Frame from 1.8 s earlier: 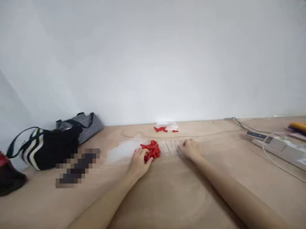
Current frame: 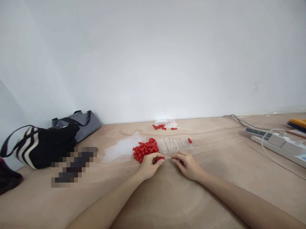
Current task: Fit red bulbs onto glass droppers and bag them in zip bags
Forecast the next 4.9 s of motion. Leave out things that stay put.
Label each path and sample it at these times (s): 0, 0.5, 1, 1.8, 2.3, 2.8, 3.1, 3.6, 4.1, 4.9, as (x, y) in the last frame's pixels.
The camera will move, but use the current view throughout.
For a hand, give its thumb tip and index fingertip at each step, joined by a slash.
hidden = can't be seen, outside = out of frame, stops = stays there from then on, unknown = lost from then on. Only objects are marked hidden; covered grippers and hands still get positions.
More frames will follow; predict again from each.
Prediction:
red rubber bulb: (161, 158) (161, 158) (161, 159) (161, 162) (162, 162) (163, 163) (163, 159) (163, 160) (164, 161) (172, 141)
glass dropper tube: (168, 158) (169, 158) (169, 159) (169, 161) (169, 162) (170, 163) (170, 159) (170, 159) (171, 161) (180, 145)
left hand: (164, 160)/(165, 159) (164, 161)/(165, 159) (165, 160)/(166, 159) (165, 162)/(167, 162) (166, 164)/(167, 165) (167, 164)/(168, 165) (166, 161)/(168, 159) (166, 161)/(167, 162) (167, 162)/(168, 164) (160, 156)/(161, 148)
right hand: (175, 160)/(170, 161) (174, 160)/(170, 160) (174, 163)/(170, 163) (179, 162)/(169, 163) (178, 163)/(171, 165) (174, 162)/(171, 167) (174, 163)/(171, 161) (175, 159)/(173, 163) (173, 159)/(176, 167) (184, 149)/(182, 152)

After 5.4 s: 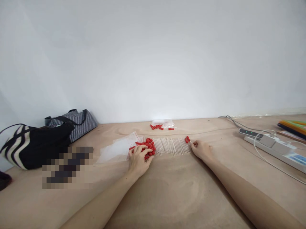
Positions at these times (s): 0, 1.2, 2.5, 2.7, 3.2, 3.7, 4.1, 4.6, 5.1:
red rubber bulb: (188, 138) (188, 138) (185, 138) (178, 142) (170, 154) (170, 155) (172, 157) (173, 160) (173, 161)
glass dropper tube: hidden (166, 152) (153, 160) (155, 153) (162, 156) (163, 157) (165, 158) (166, 160) (166, 160)
left hand: (151, 156)/(152, 152) (160, 156)/(162, 155) (158, 151)/(158, 154) (159, 153)/(159, 153) (160, 158)/(163, 158) (160, 159)/(165, 156) (159, 159)/(165, 157) (159, 162)/(166, 160) (160, 161)/(166, 161)
right hand: (192, 143)/(192, 147) (170, 154)/(172, 159) (187, 139)/(183, 140) (181, 142)/(178, 142) (170, 158)/(168, 154) (170, 158)/(167, 157) (170, 159)/(169, 159) (169, 161)/(168, 162) (169, 163)/(169, 165)

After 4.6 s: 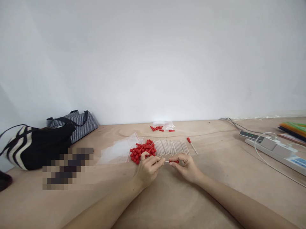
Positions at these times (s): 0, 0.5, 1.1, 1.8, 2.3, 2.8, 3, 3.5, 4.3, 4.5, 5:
red rubber bulb: (174, 162) (174, 163) (172, 163) (170, 164) (171, 152) (182, 135) (186, 138) stops
glass dropper tube: (166, 162) (166, 162) (167, 162) (166, 163) (164, 157) (184, 144) (189, 148) stops
glass dropper tube: hidden hidden hidden hidden hidden hidden hidden hidden hidden (182, 142) (172, 155)
left hand: (159, 163)/(167, 162) (161, 163)/(167, 163) (162, 162)/(167, 162) (162, 162)/(166, 165) (163, 158)/(165, 154) (158, 158)/(159, 152) (153, 156)/(154, 151) (151, 153)/(151, 150) (161, 165)/(162, 163) (163, 171)/(164, 165) (163, 166)/(159, 167)
right hand: (170, 163)/(169, 164) (170, 164)/(169, 166) (171, 164)/(169, 162) (168, 164)/(166, 163) (168, 159)/(167, 160) (181, 139)/(180, 143) (189, 142)/(189, 146) (186, 141)/(187, 145) (185, 143)/(188, 147) (184, 143)/(185, 147) (179, 158)/(172, 156)

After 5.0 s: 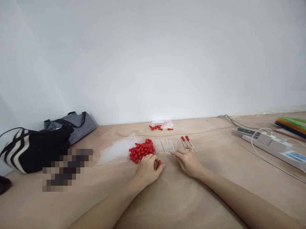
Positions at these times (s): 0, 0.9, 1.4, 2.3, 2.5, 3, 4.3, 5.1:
red rubber bulb: (159, 163) (159, 157) (159, 160) (161, 164) (161, 165) (161, 163) (184, 138) (182, 138)
glass dropper tube: (171, 153) (167, 157) (165, 160) (166, 163) (166, 163) (167, 162) (188, 146) hidden
left hand: (162, 165)/(158, 165) (160, 159)/(163, 159) (161, 161)/(162, 162) (162, 164)/(164, 167) (163, 165)/(164, 167) (163, 163)/(163, 164) (150, 156)/(151, 151) (151, 151)/(149, 152)
right hand: (178, 156)/(171, 155) (173, 160)/(169, 161) (174, 161)/(168, 162) (173, 163)/(170, 166) (171, 162)/(168, 167) (171, 162)/(169, 164) (190, 143)/(189, 142) (184, 145)/(186, 147)

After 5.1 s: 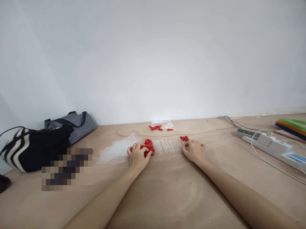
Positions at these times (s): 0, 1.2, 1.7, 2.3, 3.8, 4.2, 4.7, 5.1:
red rubber bulb: hidden (157, 160) (157, 158) (157, 158) (159, 163) (158, 161) (179, 136) (181, 138)
glass dropper tube: hidden (171, 160) (168, 156) (165, 158) (165, 162) (165, 161) (184, 143) (185, 146)
left hand: (150, 151)/(149, 152) (157, 162)/(159, 163) (158, 161)/(161, 160) (159, 159)/(160, 160) (162, 165)/(162, 167) (159, 163)/(161, 164) (155, 162)/(154, 150) (151, 159)/(152, 154)
right hand: (184, 146)/(186, 148) (177, 160)/(179, 161) (173, 157)/(172, 158) (169, 160)/(166, 160) (169, 161)/(170, 167) (168, 160)/(168, 164) (183, 143)/(183, 145) (185, 144)/(186, 146)

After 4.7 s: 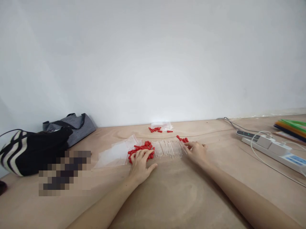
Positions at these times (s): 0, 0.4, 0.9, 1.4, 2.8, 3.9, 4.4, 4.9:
glass dropper tube: hidden hidden hidden hidden (166, 161) (164, 165) stops
left hand: (155, 164)/(154, 152) (151, 161)/(152, 157) (155, 151)/(151, 152) (158, 165)/(158, 166) (158, 165)/(159, 164) (160, 166)/(162, 167) (161, 168)/(162, 170) (160, 168)/(160, 163)
right hand: (184, 145)/(183, 147) (185, 146)/(186, 148) (183, 147)/(185, 150) (185, 146)/(186, 149) (172, 161)/(172, 164) (170, 167)/(167, 168) stops

